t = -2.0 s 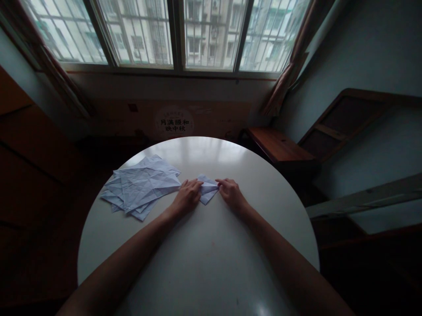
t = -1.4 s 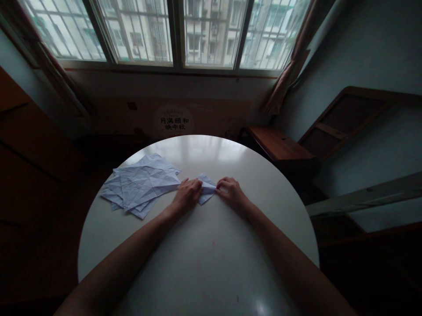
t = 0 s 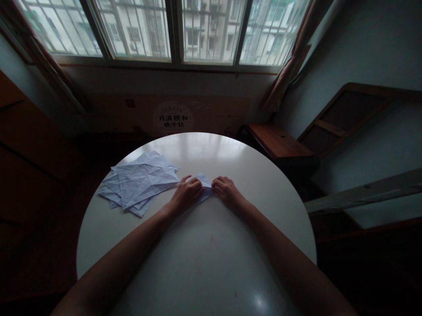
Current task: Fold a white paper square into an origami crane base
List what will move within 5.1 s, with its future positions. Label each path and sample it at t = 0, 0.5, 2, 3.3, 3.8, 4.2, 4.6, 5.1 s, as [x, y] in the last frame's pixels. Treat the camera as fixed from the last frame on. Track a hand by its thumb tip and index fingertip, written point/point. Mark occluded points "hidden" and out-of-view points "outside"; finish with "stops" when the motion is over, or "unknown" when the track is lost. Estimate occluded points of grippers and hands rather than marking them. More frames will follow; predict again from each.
left hand: [204, 189]/[202, 191] [202, 189]/[204, 191] [202, 188]/[200, 194] [207, 195]/[210, 185] [207, 199]/[212, 188] stops
right hand: [212, 189]/[211, 189] [215, 188]/[210, 187] [224, 183]/[216, 182] [213, 188]/[210, 184] [212, 195]/[208, 187] [211, 195]/[208, 188] [212, 198]/[208, 188] [212, 194]/[208, 187]

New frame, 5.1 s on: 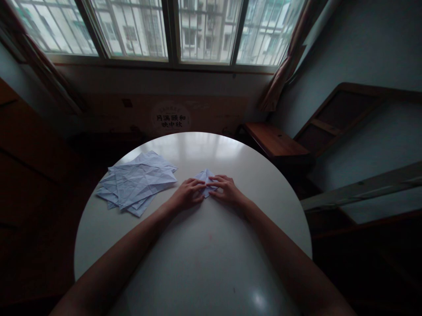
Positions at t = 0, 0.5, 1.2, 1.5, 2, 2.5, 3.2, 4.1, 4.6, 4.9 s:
left hand: [203, 197]/[209, 188] [205, 198]/[207, 189] [206, 197]/[207, 196] [205, 194]/[207, 193] [202, 193]/[204, 190] [200, 188]/[203, 186] [201, 190]/[206, 190] stops
right hand: [210, 193]/[206, 186] [212, 193]/[206, 184] [211, 194]/[206, 185] [213, 194]/[208, 186] [213, 192]/[210, 189] [211, 186]/[210, 188] [212, 185]/[212, 187] [210, 189]/[208, 188] stops

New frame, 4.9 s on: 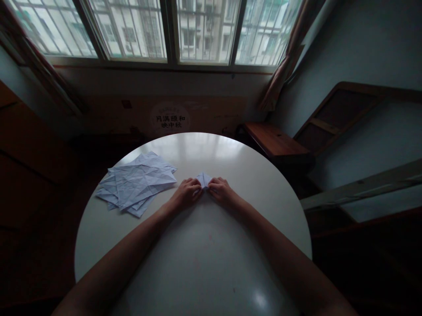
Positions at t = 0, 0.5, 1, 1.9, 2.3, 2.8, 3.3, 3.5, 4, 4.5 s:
left hand: [202, 192]/[202, 194] [201, 189]/[205, 187] [202, 193]/[209, 191] [202, 192]/[206, 185] [202, 192]/[203, 186] [200, 192]/[205, 185] [199, 191]/[201, 186] [197, 188]/[199, 187] [199, 190]/[206, 184] [198, 190]/[203, 185]
right hand: [207, 191]/[206, 192] [206, 187]/[208, 186] [211, 184]/[213, 183] [214, 186]/[207, 184] [213, 185]/[211, 185] [208, 190]/[206, 183] [210, 185]/[208, 187] [212, 183]/[211, 187] [208, 190]/[203, 183] [209, 188]/[205, 184]

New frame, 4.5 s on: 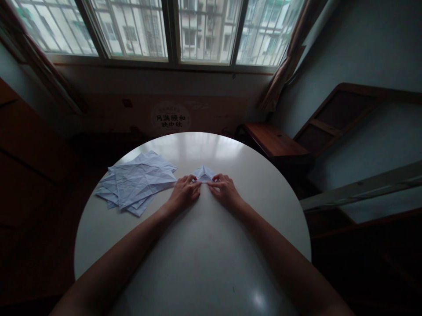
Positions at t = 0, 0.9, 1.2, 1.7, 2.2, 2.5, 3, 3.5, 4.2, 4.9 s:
right hand: [209, 188]/[205, 184] [213, 185]/[210, 184] [213, 185]/[211, 184] [207, 190]/[204, 184] [207, 191]/[202, 181] [207, 191]/[203, 182] [211, 187]/[207, 185] [214, 183]/[213, 187] [214, 181]/[214, 181] [215, 182]/[214, 182]

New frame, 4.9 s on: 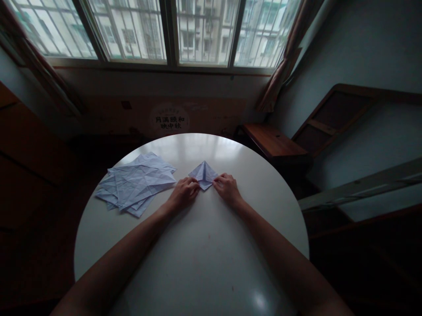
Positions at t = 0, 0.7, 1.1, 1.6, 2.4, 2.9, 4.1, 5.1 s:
folded white origami paper: [204, 176] [204, 177] [203, 177] [204, 176] [205, 175] [207, 180] [207, 184] [205, 185]
left hand: [198, 190]/[201, 191] [203, 195]/[207, 184] [202, 193]/[204, 187] [201, 191]/[200, 183] [203, 192]/[204, 183] [205, 200]/[212, 193] [203, 195]/[201, 188] [195, 188]/[201, 182]
right hand: [214, 182]/[213, 183] [206, 190]/[204, 185] [207, 187]/[207, 182] [213, 182]/[214, 177] [210, 183]/[211, 185] [211, 181]/[209, 179] [219, 180]/[213, 177] [215, 186]/[208, 182]

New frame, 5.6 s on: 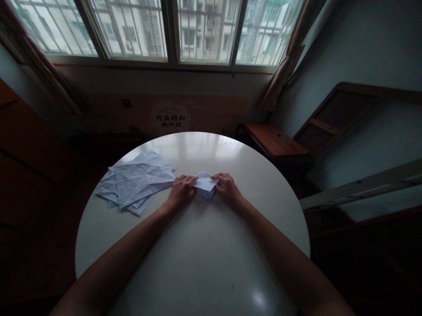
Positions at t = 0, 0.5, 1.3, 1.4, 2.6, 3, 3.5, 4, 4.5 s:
left hand: [191, 188]/[199, 180] [193, 180]/[194, 175] [200, 185]/[199, 179] [201, 187]/[200, 179] [202, 189]/[205, 179] [203, 193]/[208, 181] [203, 192]/[204, 171] [200, 185]/[199, 167] [201, 186]/[200, 167]

